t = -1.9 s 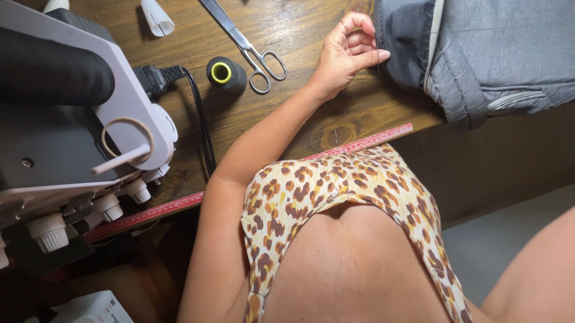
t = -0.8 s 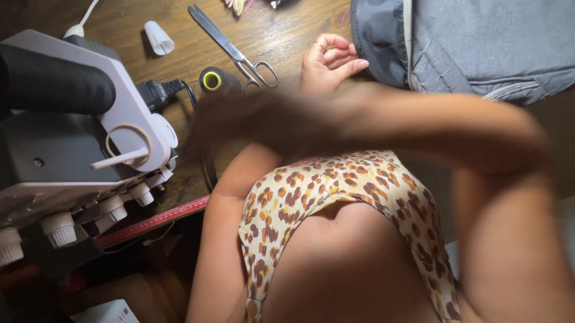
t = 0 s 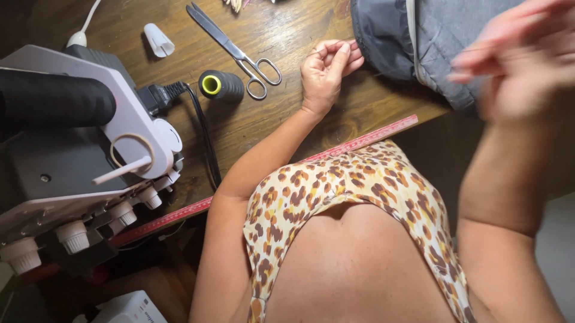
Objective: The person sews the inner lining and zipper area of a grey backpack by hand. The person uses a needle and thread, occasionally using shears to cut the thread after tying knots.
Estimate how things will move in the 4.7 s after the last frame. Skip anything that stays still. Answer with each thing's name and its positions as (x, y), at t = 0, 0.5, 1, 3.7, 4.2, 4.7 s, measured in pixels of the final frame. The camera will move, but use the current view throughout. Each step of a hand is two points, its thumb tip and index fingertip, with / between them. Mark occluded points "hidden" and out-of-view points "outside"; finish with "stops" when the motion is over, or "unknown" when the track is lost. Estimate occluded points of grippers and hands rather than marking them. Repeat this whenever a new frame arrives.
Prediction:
length of black thread: (319, 56) (309, 61) (299, 69) (461, 7) outside outside
left hand: (345, 50)/(347, 49) (345, 54)/(345, 56) (346, 52)/(345, 56) (345, 55)/(341, 63) (345, 35)/(346, 41) (347, 37)/(347, 46)
right hand: (506, 29)/(500, 33) (366, 44)/(368, 54) (412, 0)/(406, 15) unknown

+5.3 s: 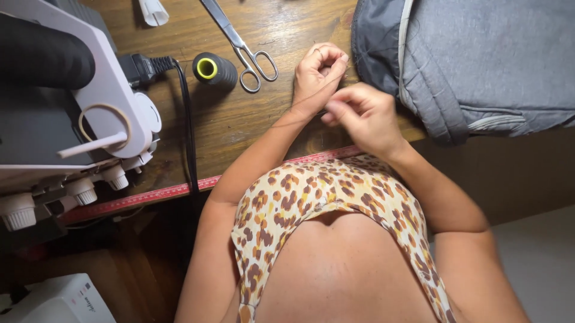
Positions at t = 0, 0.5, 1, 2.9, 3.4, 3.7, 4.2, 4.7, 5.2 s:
length of black thread: (310, 97) (342, 56) hidden (358, 61) (347, 76) (325, 76) (306, 76) (304, 72) (333, 63)
left hand: (343, 57)/(342, 65) (343, 62)/(340, 72) (347, 74)/(341, 78) (353, 66)/(354, 66) (347, 59)/(349, 60) (349, 63)/(350, 62) (346, 61)/(347, 63) (346, 56)/(346, 61) (348, 58)/(349, 59)

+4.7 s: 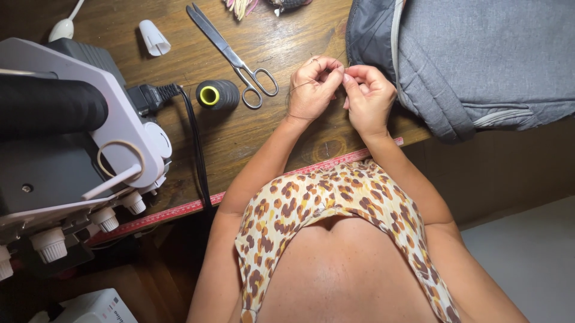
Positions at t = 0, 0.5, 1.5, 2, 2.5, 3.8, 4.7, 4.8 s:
grey backpack: (467, 63) (467, 63) (467, 63) (467, 63) (467, 63) outside outside outside
sewing needle: (344, 72) (347, 69) (345, 57) hidden hidden hidden outside outside
length of black thread: (301, 88) (329, 76) (475, 70) (482, 71) (507, 56) (494, 11) hidden hidden
left hand: (341, 69)/(341, 74) (344, 70)/(345, 71) (339, 57)/(343, 57) (342, 53)/(342, 56) (342, 38)/(347, 41) (342, 13)/(327, 10) (346, 7)/outside (345, 7)/outside
right hand: (346, 74)/(348, 73) (344, 74)/(347, 62) unknown

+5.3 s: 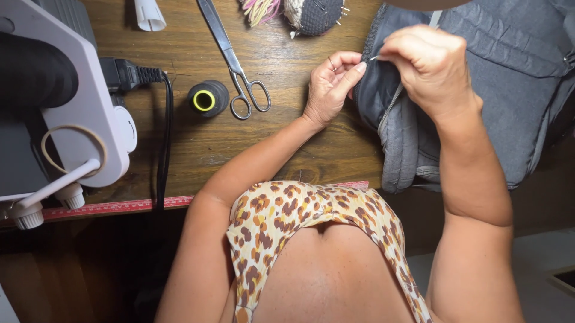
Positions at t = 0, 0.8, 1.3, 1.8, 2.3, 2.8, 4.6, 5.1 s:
grey backpack: (490, 94) (462, 95) (459, 95) (456, 96) (442, 86) (430, 74) (418, 108) (409, 110)
sewing needle: (375, 58) hidden hidden hidden (371, 48) (368, 44) (363, 56) (381, 50)
length of black thread: hidden hidden hidden (438, 133) (437, 126) (428, 111) (429, 130) (430, 133)
left hand: (362, 69)/(361, 60) (369, 73)/(359, 62) (370, 73)/(361, 61) (370, 74)/(363, 58) (357, 61)/(360, 53) (362, 65)/(356, 53) (354, 65)/(356, 56) (367, 91)/(367, 58)
right hand: (389, 44)/(384, 52) (397, 32)/(381, 40) (397, 37)/(380, 40) (392, 35)/(379, 43) (375, 39)/(378, 38) (378, 35)/(374, 39) (368, 54)/(371, 49) (392, 39)/(413, 48)

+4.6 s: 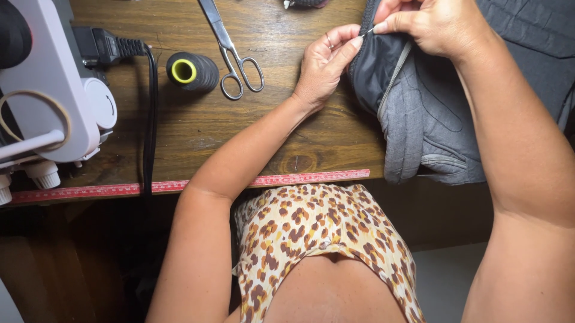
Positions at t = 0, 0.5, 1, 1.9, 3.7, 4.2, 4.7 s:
grey backpack: (454, 90) (454, 95) (494, 77) (480, 99) (489, 98) (473, 90) (480, 89)
sewing needle: (369, 31) (391, 24) hidden hidden hidden hidden hidden
left hand: (359, 42)/(361, 30) (376, 74)/(376, 32) (382, 74)/(381, 35) (383, 76)/(382, 35) (386, 74)/(381, 36) (376, 72)/(376, 31) (377, 72)/(376, 33)
right hand: (375, 28)/(380, 22) (404, 11)/(430, 20) (389, 41)/(380, 36) (265, 216)/(258, 210) unknown

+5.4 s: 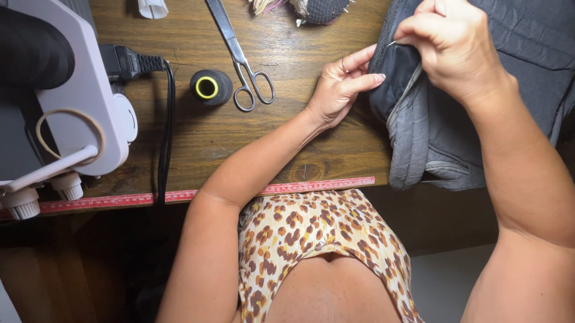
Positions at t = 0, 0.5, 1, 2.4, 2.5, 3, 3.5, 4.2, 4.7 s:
grey backpack: (472, 97) (464, 97) (466, 98) (464, 96) (464, 96) (462, 96) (456, 97) (458, 101) (459, 103)
sewing needle: (392, 43) (389, 46) hidden (392, 42) (391, 43) (386, 41) (376, 45) (378, 47) (380, 50)
left hand: (381, 82)/(380, 46) (383, 80)/(383, 45) (383, 80)/(381, 45) (383, 79)/(381, 44) (382, 77)/(381, 44) (380, 72)/(366, 52) (372, 71)/(365, 56) (365, 57)/(370, 49) (368, 60)/(371, 51)
right hand: (404, 27)/(399, 34) (393, 36)/(398, 39) (411, 25)/(404, 37) (400, 31)/(400, 38) (395, 34)/(400, 38) (395, 31)/(396, 37) (380, 42)/(385, 41) (379, 47)/(386, 40) (384, 48)/(387, 45)

